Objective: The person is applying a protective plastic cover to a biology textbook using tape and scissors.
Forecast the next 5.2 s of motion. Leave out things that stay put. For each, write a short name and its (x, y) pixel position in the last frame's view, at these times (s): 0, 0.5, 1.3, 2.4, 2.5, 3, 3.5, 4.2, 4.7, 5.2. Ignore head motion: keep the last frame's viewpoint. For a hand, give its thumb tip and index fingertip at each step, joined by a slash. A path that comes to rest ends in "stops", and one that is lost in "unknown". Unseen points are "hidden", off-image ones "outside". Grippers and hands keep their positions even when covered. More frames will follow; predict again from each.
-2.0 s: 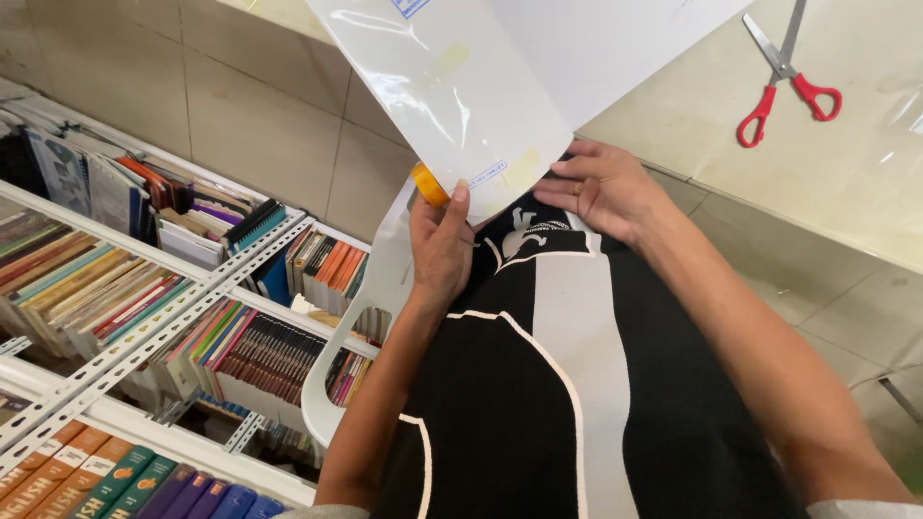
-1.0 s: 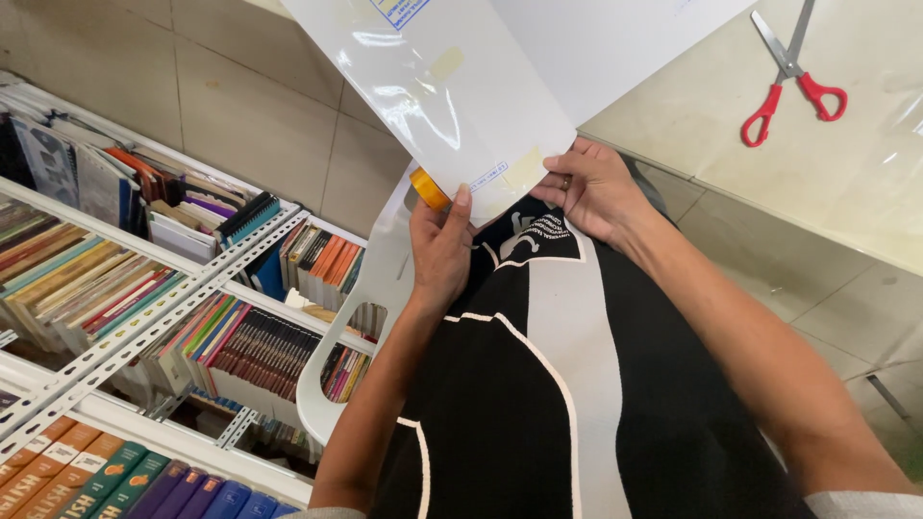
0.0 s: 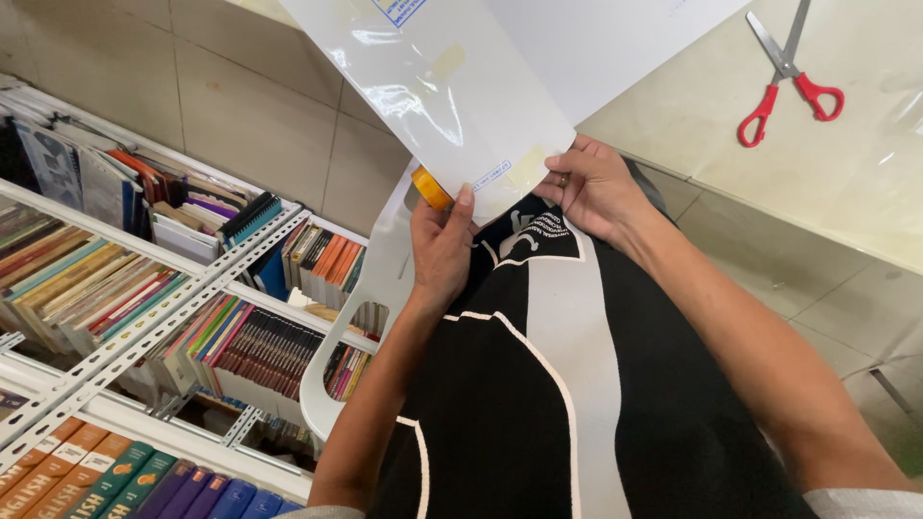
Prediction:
green biology textbook in clear plastic cover: (512, 61) (513, 61) (513, 59) (515, 63) (514, 63) (516, 62) (517, 56) (484, 40) (490, 33) (500, 39)
left hand: (462, 191)/(469, 173) (460, 191)/(466, 172) (465, 192)/(474, 174) (464, 191)/(471, 174) (465, 192)/(469, 175) (469, 190)/(473, 178) (473, 189)/(477, 179) (464, 205)/(470, 172) (470, 199)/(478, 184) (476, 205)/(486, 189)
right hand: (552, 155)/(537, 147) (554, 156)/(536, 142) (554, 150)/(544, 138) (553, 151)/(542, 138) (552, 151)/(542, 137) (558, 147)/(546, 137) (583, 163)/(587, 152) (531, 154)/(536, 162) (551, 149)/(555, 156) (547, 153)/(555, 167)

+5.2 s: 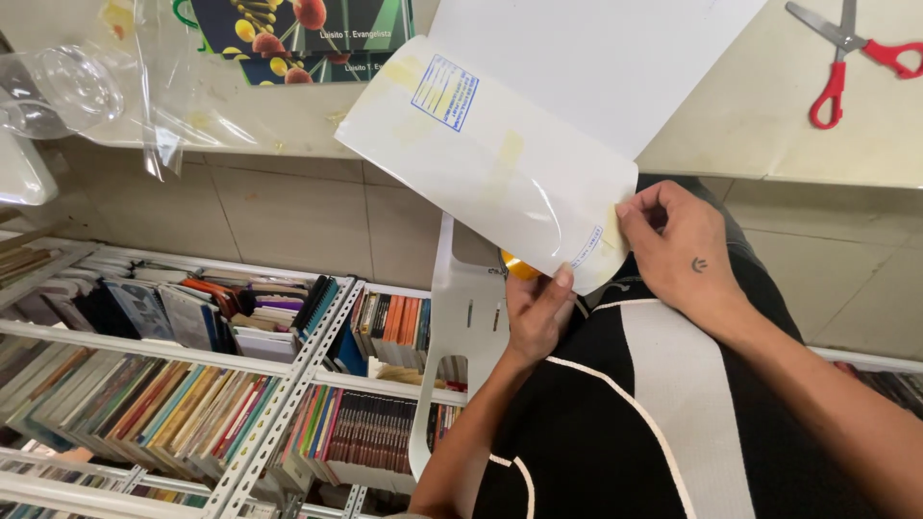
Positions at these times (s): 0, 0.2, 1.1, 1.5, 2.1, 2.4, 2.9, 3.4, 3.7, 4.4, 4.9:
left hand: (565, 274)/(568, 253) (563, 269)/(565, 245) (567, 270)/(570, 235) (572, 273)/(575, 242) (563, 274)/(567, 247) (565, 275)/(568, 245) (580, 269)/(585, 241) (578, 265)/(578, 236) (569, 264)/(567, 238) (576, 263)/(572, 238) (593, 260)/(587, 243)
right hand: (623, 206)/(632, 213) (645, 201)/(640, 209) (644, 196)/(642, 207) (633, 205)/(633, 208) (635, 208)/(656, 200) (640, 214)/(655, 204) (651, 211)/(656, 204) (651, 208)/(668, 207) (650, 218)/(659, 212) (639, 239)/(646, 233) (628, 245)/(637, 243)

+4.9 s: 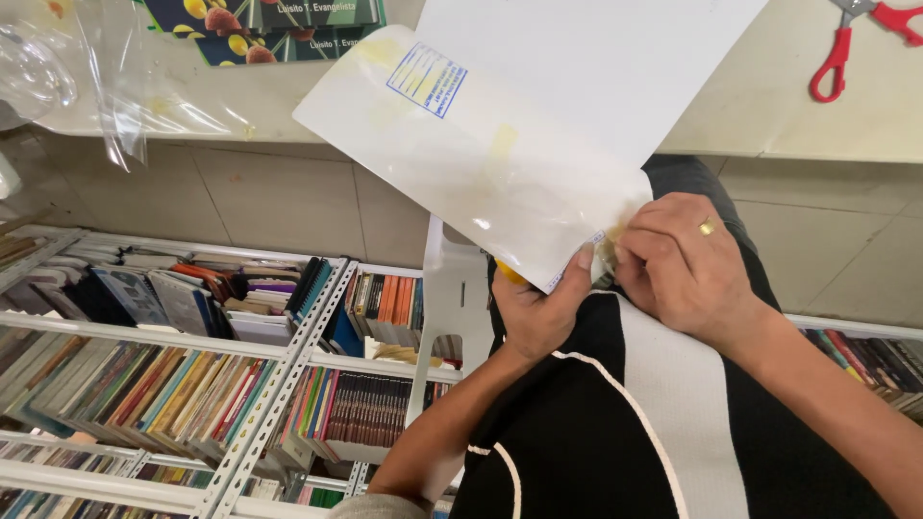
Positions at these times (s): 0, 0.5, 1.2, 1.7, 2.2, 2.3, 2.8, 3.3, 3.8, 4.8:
green biology textbook in clear plastic cover: (531, 101) (541, 93) (561, 68) (572, 71) (576, 65) (577, 60) (583, 48) (593, 31) (628, 43) outside
small orange tape roll: (511, 271) (525, 266) (536, 245) (541, 238) (534, 223) (532, 220) (540, 200) (629, 268) (624, 254) (352, 206)
left hand: (585, 254)/(580, 235) (600, 245)/(597, 230) (612, 245)/(604, 224) (628, 242)/(607, 218) (602, 223)/(575, 195) (603, 224)/(578, 196) (619, 205)/(584, 176) (657, 242)/(669, 242) (621, 234)/(647, 225) (462, 151)/(419, 186)
right hand: (622, 238)/(630, 238) (630, 251)/(644, 247) (714, 183)/(707, 183) (668, 186)/(693, 173) (683, 145)/(686, 138) (688, 131)/(692, 131) (678, 114)/(693, 106) (672, 121)/(688, 110) (714, 182)/(718, 141) (783, 96)/outside

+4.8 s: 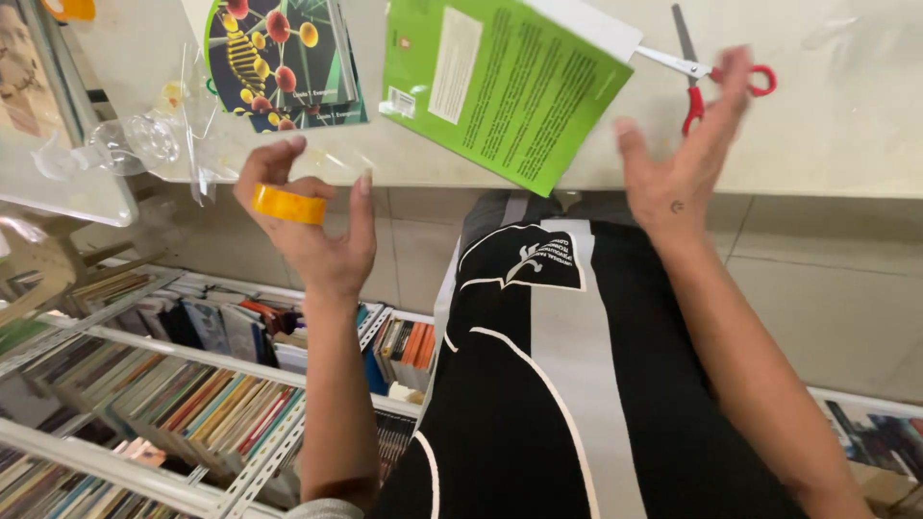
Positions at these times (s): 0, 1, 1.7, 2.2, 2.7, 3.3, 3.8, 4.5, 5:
green biology textbook in clear plastic cover: (508, 84) (459, 88) (517, 121) (529, 118) (538, 120) (502, 161) (505, 168) (518, 155) (522, 146)
small orange tape roll: (290, 205) (351, 218) (354, 206) (410, 142) (407, 215) (411, 287) (414, 280) (442, 268) (445, 302)
left hand: (362, 177)/(334, 196) (386, 226)/(370, 225) (390, 227)/(369, 218) (525, 191)/(467, 136) (503, 244)/(444, 196) (497, 279)/(437, 259) (501, 276)/(447, 260) (537, 275)/(459, 235) (550, 294)/(482, 272)
right hand: (616, 144)/(711, 70) (601, 56)/(618, 40) (636, 132)/(646, 113) (571, 223)/(581, 171) (603, 262)/(588, 221) (551, 283)/(552, 263) (550, 281)/(558, 268) (567, 250)/(571, 249) (557, 247)/(562, 246)

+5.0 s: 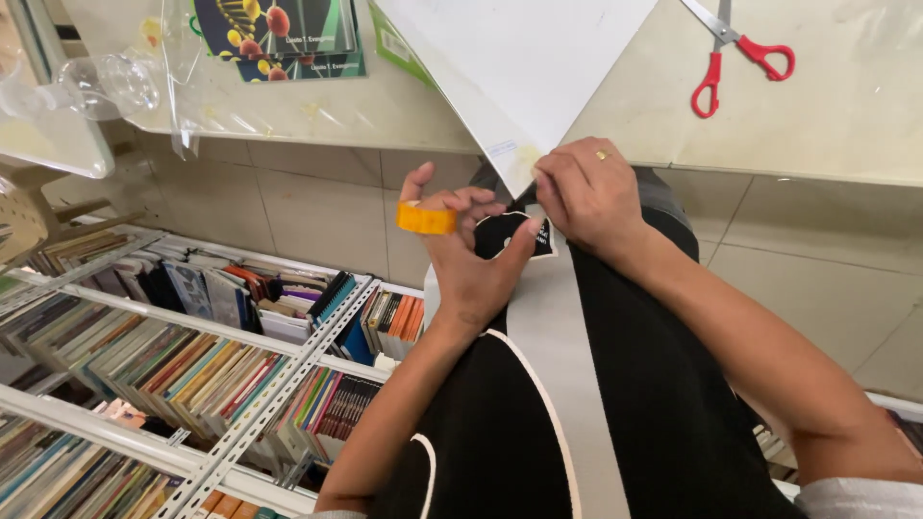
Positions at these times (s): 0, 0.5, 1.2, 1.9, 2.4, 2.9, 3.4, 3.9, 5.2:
green biology textbook in clear plastic cover: (512, 50) (511, 79) (512, 83) (512, 77) (523, 63) (527, 61) (533, 64) (534, 58) (544, 54)
small orange tape roll: (425, 218) (464, 234) (451, 214) (440, 196) (469, 174) (469, 177) (464, 179) (464, 181) (461, 152)
left hand: (529, 219)/(464, 187) (507, 195)/(488, 211) (496, 191)/(481, 210) (497, 187)/(473, 189) (521, 175)/(503, 167) (515, 178)/(503, 168) (516, 173)/(502, 171) (522, 176)/(507, 176) (528, 171)/(499, 126)
right hand: (539, 174)/(544, 171) (527, 184)/(529, 176) (529, 174)/(535, 168) (525, 183)/(526, 166) (539, 168)/(548, 159) (554, 154)/(565, 143) (552, 174)/(559, 161) (541, 177)/(549, 163) (570, 183)/(587, 169)

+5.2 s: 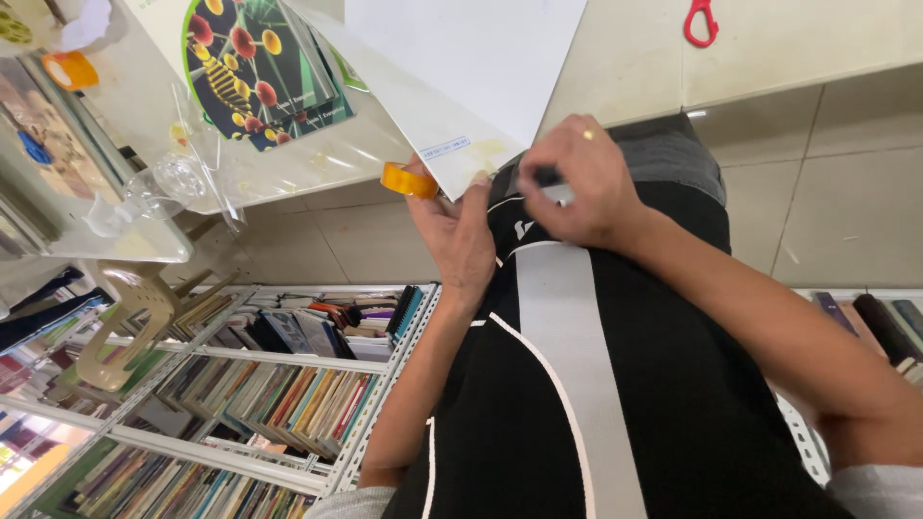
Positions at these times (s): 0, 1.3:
left hand: (481, 177)/(439, 143) (488, 203)/(441, 160)
right hand: (521, 178)/(528, 161) (528, 183)/(532, 184)

